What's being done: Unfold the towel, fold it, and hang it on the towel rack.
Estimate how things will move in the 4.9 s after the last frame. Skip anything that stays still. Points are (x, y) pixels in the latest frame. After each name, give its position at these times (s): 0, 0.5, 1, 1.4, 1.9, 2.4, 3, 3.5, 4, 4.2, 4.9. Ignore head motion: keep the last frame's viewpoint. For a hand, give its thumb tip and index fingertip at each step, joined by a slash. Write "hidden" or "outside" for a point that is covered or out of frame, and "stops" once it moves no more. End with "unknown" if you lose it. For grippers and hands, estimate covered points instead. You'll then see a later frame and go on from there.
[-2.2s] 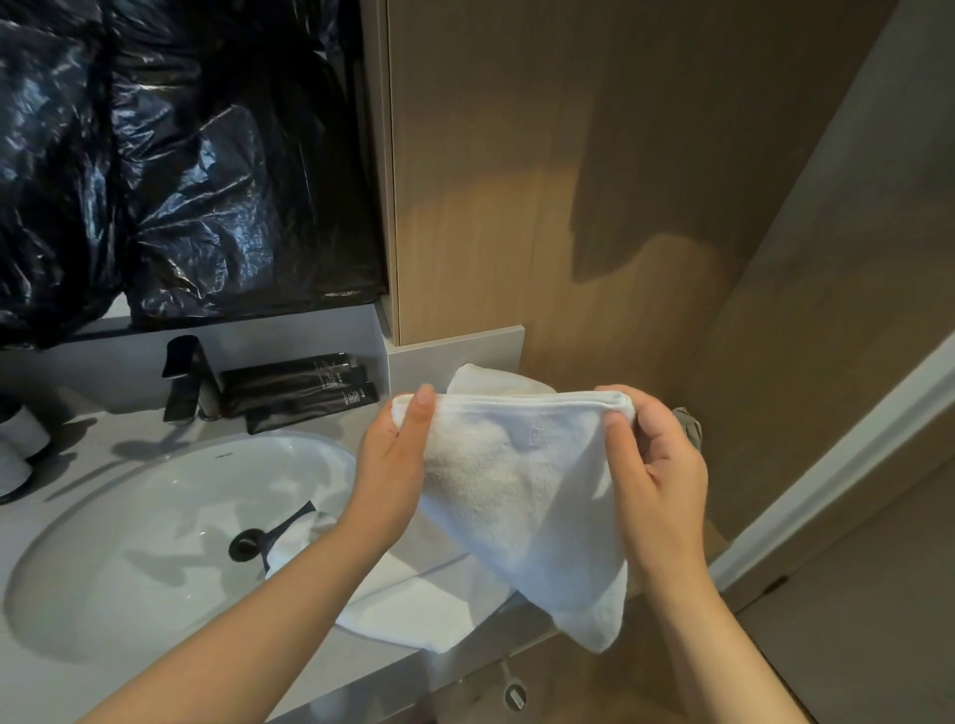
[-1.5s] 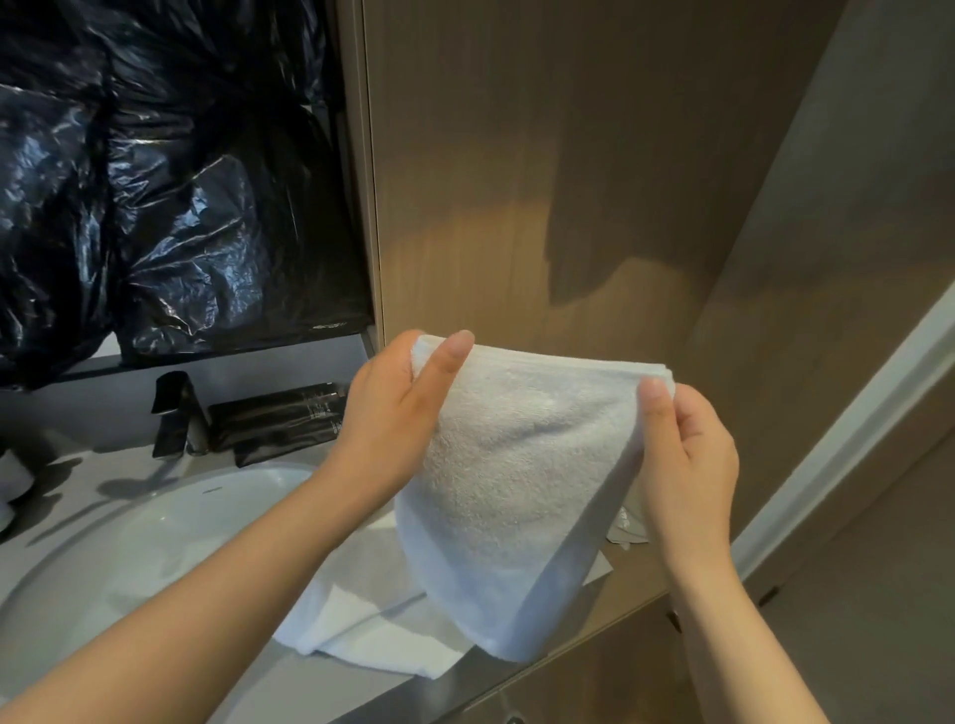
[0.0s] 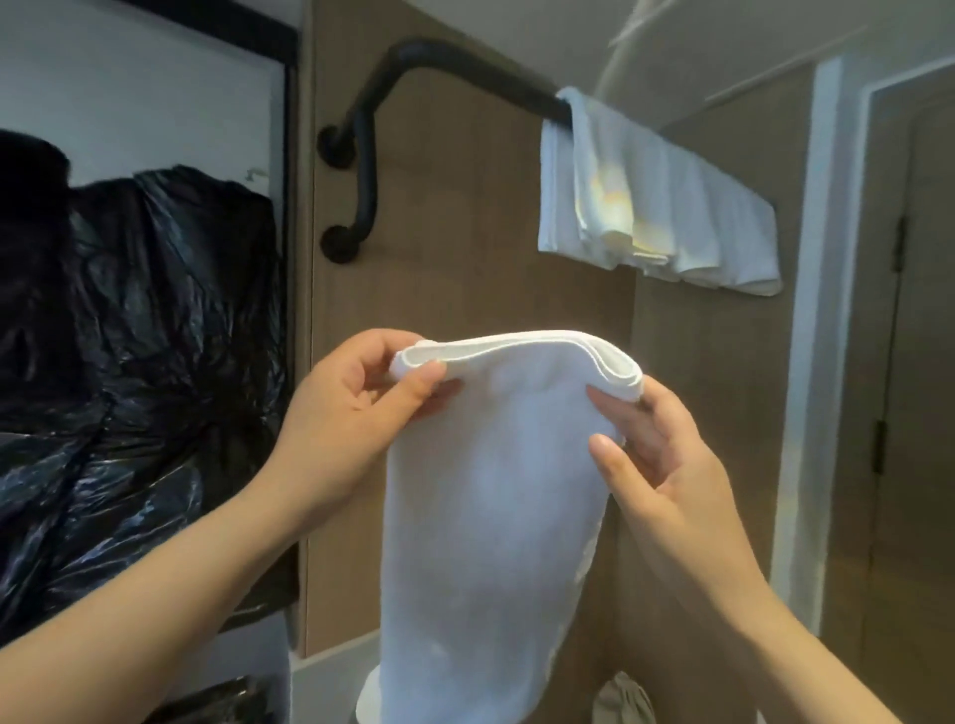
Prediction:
small white terry towel: (489, 515) (600, 406) (527, 293) (509, 242) (483, 217) (476, 237) (475, 238) (475, 237) (488, 238) (503, 237) (476, 179)
left hand: (437, 365)/(439, 351) (536, 304)/(552, 214) (492, 162)/(508, 88) (494, 61)/outside outside (472, 32)/outside (457, 55)/(428, 75) (459, 52)/(431, 72) (462, 55)/(444, 85) (457, 93)/(444, 100) (433, 11)/(422, 32)
right hand: (595, 444)/(613, 368) (638, 339)/(688, 231) (582, 211)/(627, 117) (567, 123)/(602, 39) (549, 74)/(572, 18) (520, 75)/(512, 62) (513, 47)/(532, 102) (564, 65)/(558, 65) (556, 125)/(579, 156) (561, 118)/(588, 151) (548, 57)/(567, 66)

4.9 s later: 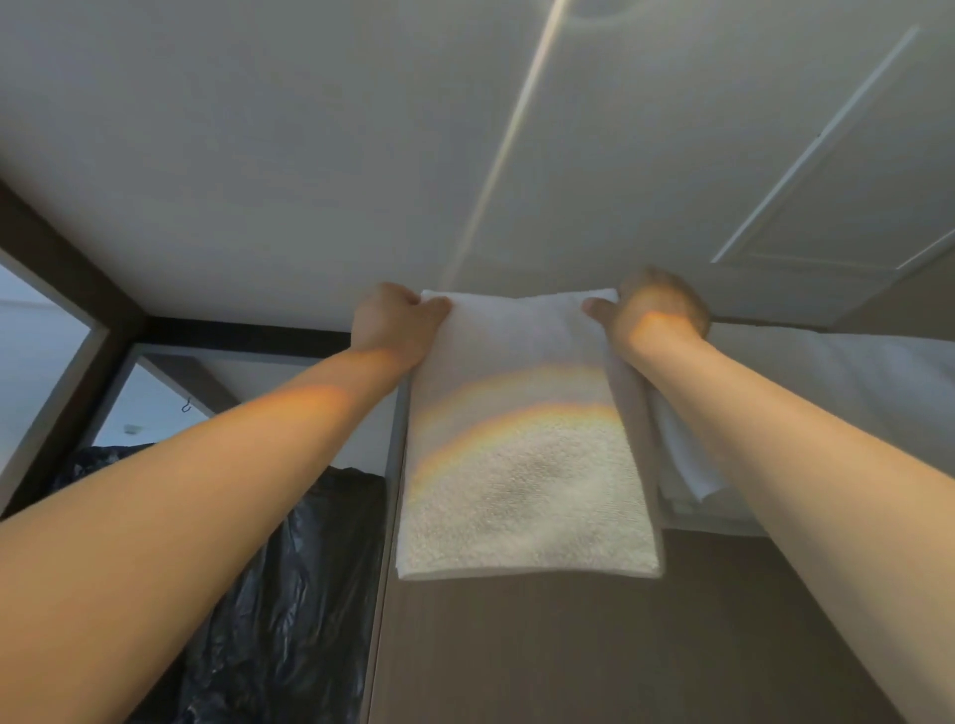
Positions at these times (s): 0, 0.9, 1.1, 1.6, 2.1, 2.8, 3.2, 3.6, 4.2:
small white terry towel: (527, 436) (522, 443) (524, 442) (530, 417) (530, 398) (525, 411) stops
left hand: (438, 296)/(408, 317) (460, 342)/(452, 368) (450, 340)/(451, 371) (436, 323)/(426, 360) (436, 295)/(406, 321) (482, 401)/(474, 410) (445, 395)/(475, 414) (394, 391)/(469, 439) (483, 453)/(476, 441)
right hand: (592, 293)/(627, 293) (614, 305)/(607, 309) (625, 357)/(638, 404) (616, 327)/(646, 372) (606, 294)/(613, 298) (592, 359)/(643, 342) (579, 451)/(585, 448) (598, 463)/(603, 457) (590, 490)/(602, 487)

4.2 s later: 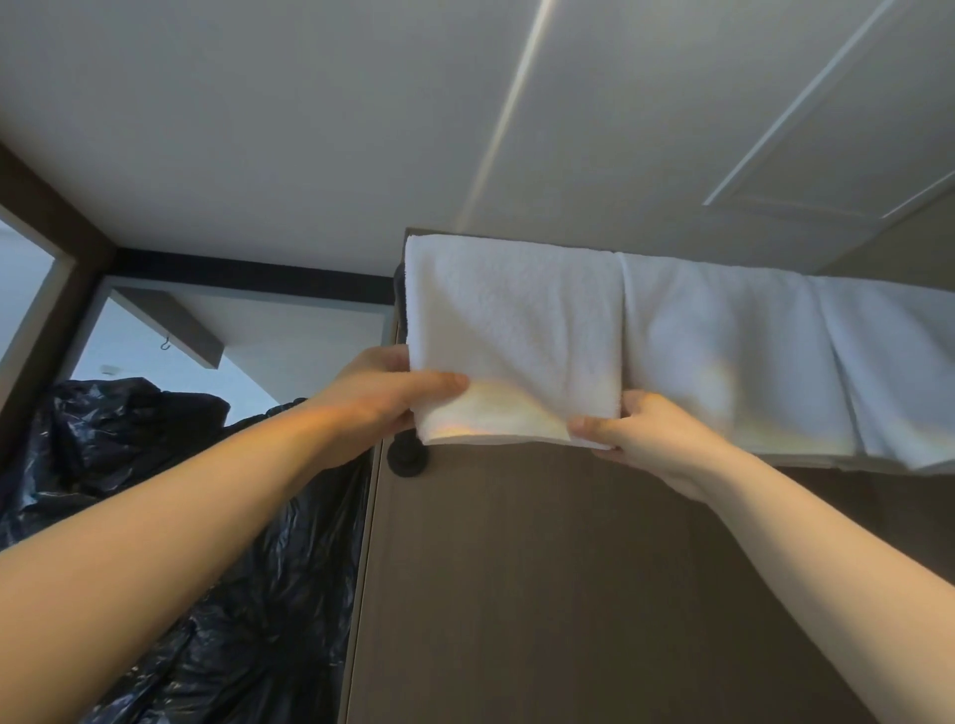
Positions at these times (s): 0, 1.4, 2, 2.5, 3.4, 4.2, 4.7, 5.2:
small white terry towel: (515, 340) (505, 341) (501, 344) (501, 343) (497, 348) (504, 343) (505, 343) hidden
left hand: (467, 381)/(460, 372) (447, 409)/(439, 417) (451, 417)/(429, 431) (466, 357)/(443, 367) (462, 415)/(446, 390) (469, 419)/(451, 386) (464, 541)/(444, 526) outside
right hand: (568, 420)/(579, 418) (566, 401)/(576, 441) (560, 417)/(575, 422) (556, 431)/(567, 421) (482, 236)/(506, 274) (515, 352)/(533, 287) (567, 576)/(554, 547) outside

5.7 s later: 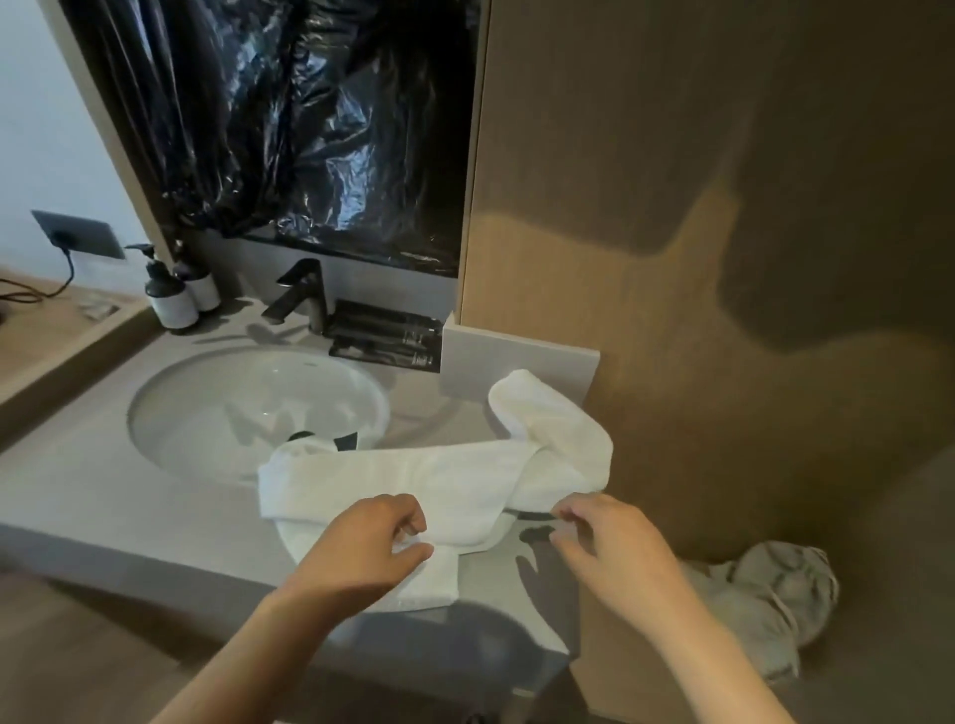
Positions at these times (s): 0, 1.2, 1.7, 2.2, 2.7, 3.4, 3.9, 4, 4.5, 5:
larger white towel with label: (440, 481) (440, 481) (441, 497) (439, 497) (434, 495) (432, 482) (435, 476) (434, 478) (474, 308) (511, 262)
left hand: (434, 540)/(422, 536) (349, 584)/(356, 568) (435, 618)/(439, 571) (434, 583)/(449, 558) (407, 548)/(403, 551) (329, 455)/(343, 476) (312, 402)/(318, 430) (315, 390)/(308, 426) outside outside
right hand: (547, 530)/(542, 510) (453, 615)/(460, 600) (502, 616)/(506, 602) (506, 602)/(508, 589) (487, 577)/(483, 573) (378, 502)/(387, 474) (417, 496)/(428, 501) (431, 487)/(438, 504) outside/(506, 53) outside

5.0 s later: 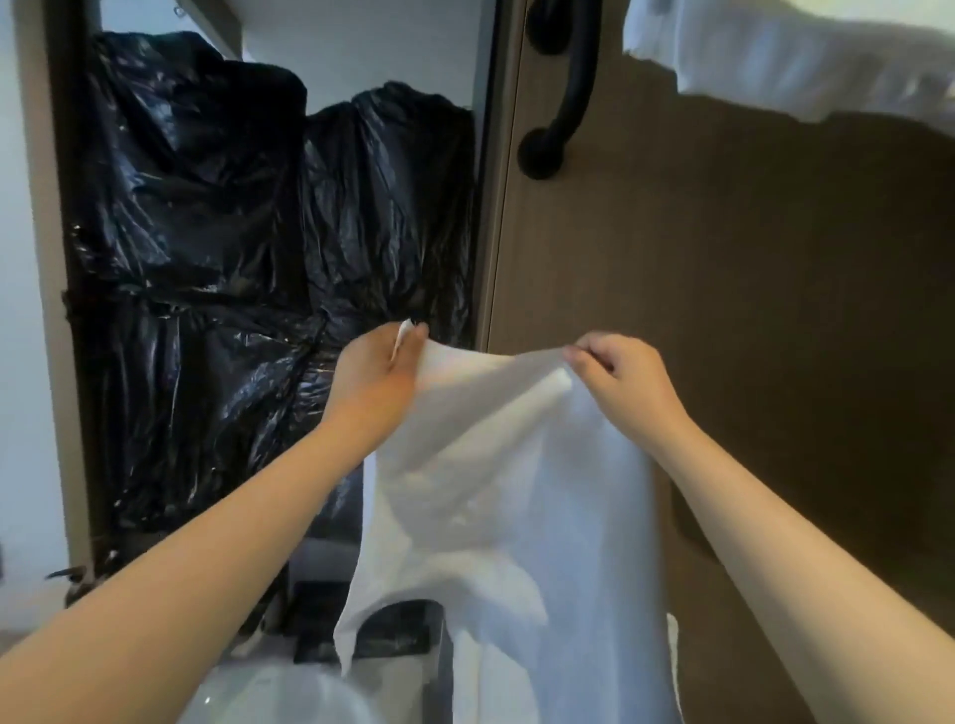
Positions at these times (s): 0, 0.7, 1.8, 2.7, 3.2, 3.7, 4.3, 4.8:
larger white towel with label: (522, 537) outside (509, 698) outside (487, 708) (499, 689) (488, 702) (463, 693)
left hand: (417, 322)/(410, 368) (388, 567)/(377, 606) (456, 524)/(426, 501) (512, 574)/(496, 588) (433, 515)/(428, 535) (405, 499)/(389, 503) (502, 548)/(499, 559) (452, 502)/(452, 526)
right hand: (567, 350)/(581, 380) (553, 627)/(592, 665) (552, 511)/(565, 539) (509, 495)/(521, 541) (573, 560)/(607, 607) (542, 500)/(568, 535) (499, 494)/(527, 539) (534, 560)/(565, 597)

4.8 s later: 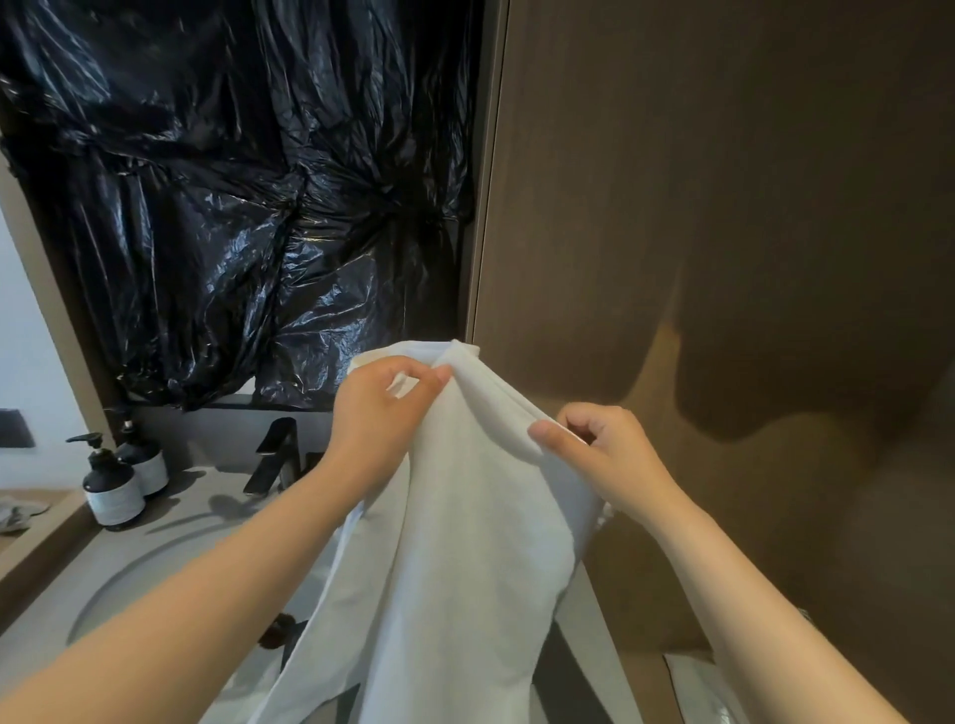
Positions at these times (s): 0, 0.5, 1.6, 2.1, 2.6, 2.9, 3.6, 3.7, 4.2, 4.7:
larger white towel with label: (455, 537) (461, 536) (539, 511) (557, 533) (541, 572) (503, 598) (482, 608) (463, 613) (458, 645) (455, 651)
left hand: (442, 364)/(442, 388) (413, 352)/(416, 374) (443, 323)/(438, 338) (464, 363)/(457, 373) (420, 450)/(424, 445) (401, 472)/(426, 468) (447, 441)/(455, 468) (449, 443)/(457, 472) (457, 483)/(479, 488) (458, 486)/(483, 496)
right hand: (528, 422)/(558, 457) (594, 438)/(616, 470) (733, 345)/(732, 355) (706, 359)/(678, 362) (717, 433)/(690, 427) (595, 480)/(574, 471) (566, 444)/(559, 460) (532, 451)/(525, 462) (484, 487)/(485, 494) (484, 493)/(485, 496)

